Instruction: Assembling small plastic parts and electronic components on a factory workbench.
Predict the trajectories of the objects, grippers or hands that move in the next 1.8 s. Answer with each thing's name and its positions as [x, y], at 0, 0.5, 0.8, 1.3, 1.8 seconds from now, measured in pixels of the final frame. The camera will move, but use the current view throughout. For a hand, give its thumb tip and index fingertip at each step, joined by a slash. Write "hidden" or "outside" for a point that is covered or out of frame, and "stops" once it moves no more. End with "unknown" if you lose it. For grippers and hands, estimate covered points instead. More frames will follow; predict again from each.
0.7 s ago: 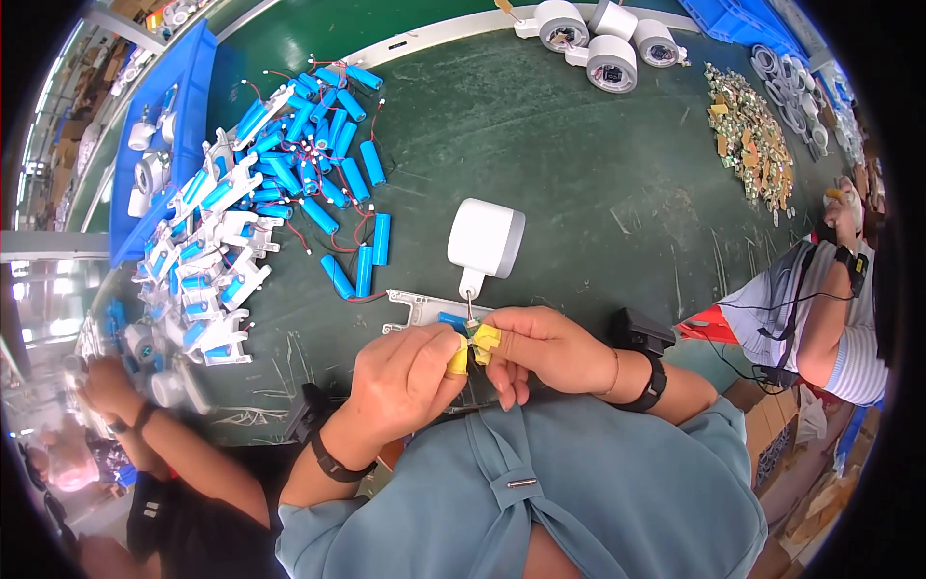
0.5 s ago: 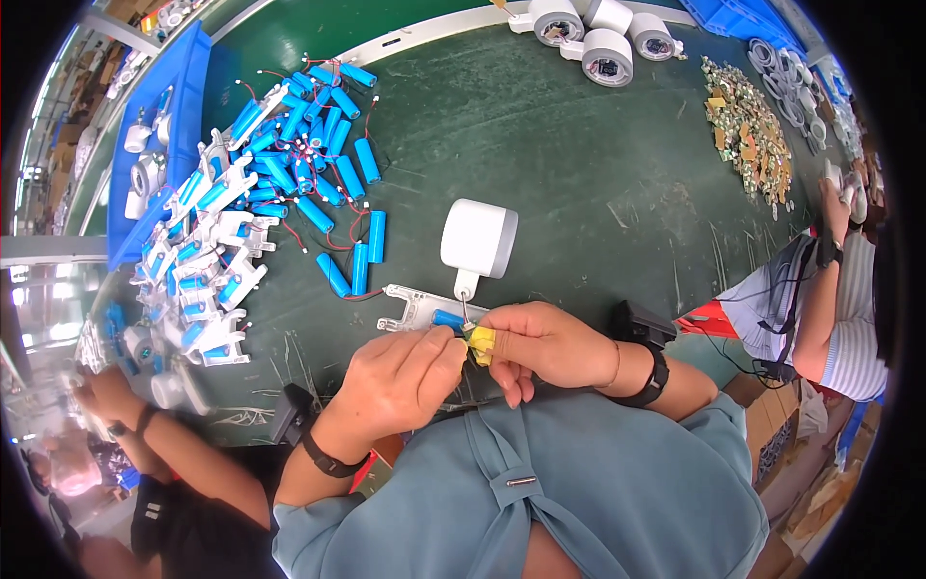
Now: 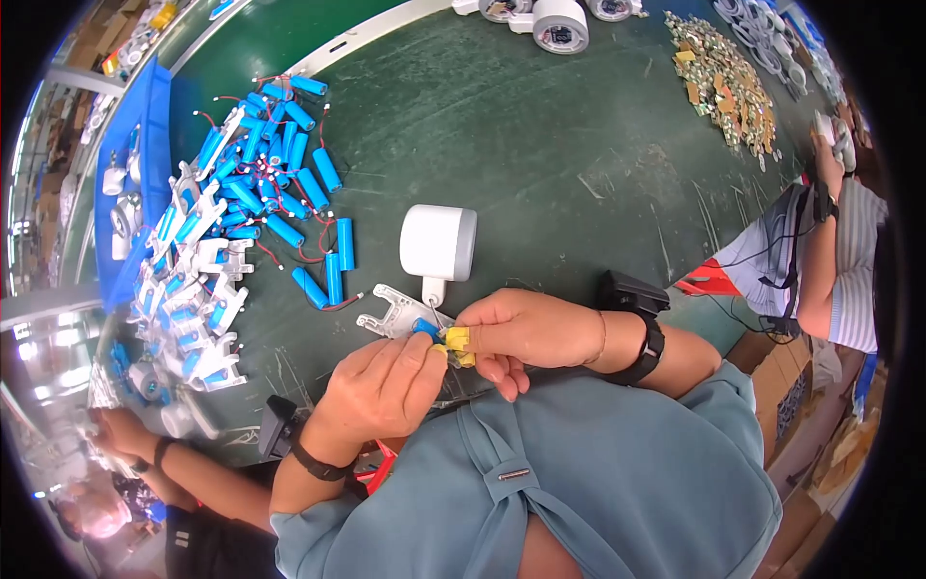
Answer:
white cylindrical housing with gray rim: [437, 245] [437, 235] [440, 226] [446, 214] [445, 213]
small green circuit board: [446, 337] [441, 327] [442, 317] [436, 304] [436, 303]
left hand: [431, 366]/[435, 350] [436, 352]/[427, 339] [430, 347]/[425, 329] [424, 339]/[419, 316] [423, 342]/[423, 320]
right hand: [462, 342]/[463, 366] [456, 328]/[461, 362] [455, 328]/[460, 358] [457, 327]/[462, 334] [449, 326]/[459, 328]

